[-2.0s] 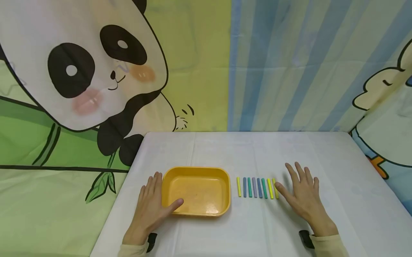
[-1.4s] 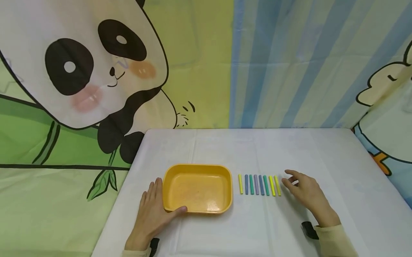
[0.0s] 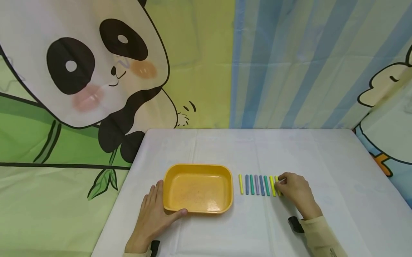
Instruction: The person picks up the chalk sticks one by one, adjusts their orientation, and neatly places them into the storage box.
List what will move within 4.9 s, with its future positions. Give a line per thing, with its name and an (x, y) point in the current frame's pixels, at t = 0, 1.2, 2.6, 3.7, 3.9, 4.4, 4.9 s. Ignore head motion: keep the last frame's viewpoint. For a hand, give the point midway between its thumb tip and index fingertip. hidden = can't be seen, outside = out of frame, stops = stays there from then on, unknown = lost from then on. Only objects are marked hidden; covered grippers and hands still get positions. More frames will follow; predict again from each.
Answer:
pale yellow chalk stick: (278, 186) (257, 173) (188, 179) (183, 190) stops
right hand: (277, 183) (255, 168) (185, 177) (181, 193) (181, 193) (181, 193) (186, 184)

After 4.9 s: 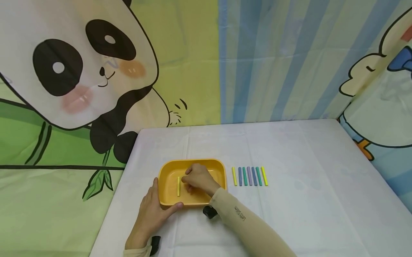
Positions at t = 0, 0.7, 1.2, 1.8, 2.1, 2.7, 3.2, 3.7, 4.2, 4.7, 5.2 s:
bright yellow chalk stick: (265, 176) (265, 176) (265, 176) (265, 176) (265, 176) (265, 176) (264, 176) (263, 176) (262, 173) (245, 168) (227, 167)
right hand: (181, 179) (189, 173) (208, 160) (241, 157) (256, 159) (264, 170) (264, 173) (262, 174) (262, 171) (244, 164) (225, 165)

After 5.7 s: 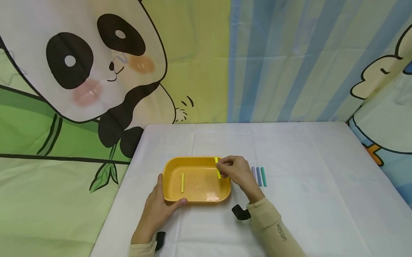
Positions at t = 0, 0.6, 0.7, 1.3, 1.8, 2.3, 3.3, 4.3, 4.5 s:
bright yellow chalk stick: (218, 168) (202, 176) (200, 176) (194, 178) (190, 181) stops
right hand: (215, 166) (199, 175) (197, 175) (192, 181) (188, 183) (186, 182) (189, 181) (199, 165) (206, 162)

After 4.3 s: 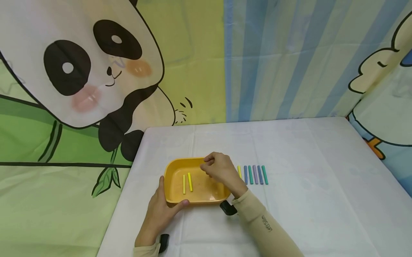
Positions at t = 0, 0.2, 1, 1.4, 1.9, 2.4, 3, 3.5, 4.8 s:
right hand: (200, 166) (206, 162) (232, 157) (245, 156) (257, 160) (262, 166) (266, 171) (265, 172) (263, 165)

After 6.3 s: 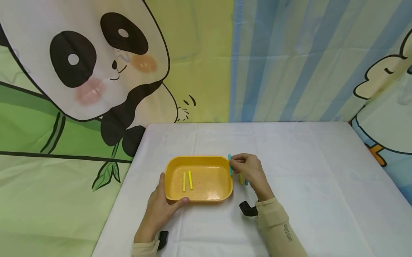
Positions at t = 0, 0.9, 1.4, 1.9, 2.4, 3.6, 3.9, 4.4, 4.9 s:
green chalk stick: (230, 165) (201, 173) (197, 179) stops
right hand: (228, 161) (198, 170) (193, 177) (191, 177) (192, 178) (205, 166) (211, 162) (230, 156) (255, 157)

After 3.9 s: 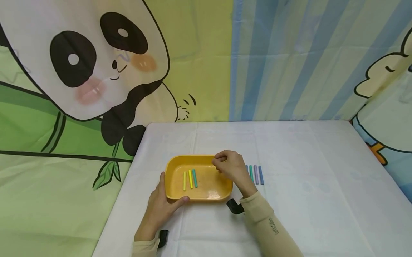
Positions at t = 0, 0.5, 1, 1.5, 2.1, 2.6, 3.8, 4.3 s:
blue chalk stick: (261, 175) (261, 175) (261, 175) (261, 175) (261, 176) (261, 175) (260, 170) (248, 165)
right hand: (211, 162) (230, 155) (255, 156) (262, 164) (260, 171) (260, 172) (259, 166) (247, 161)

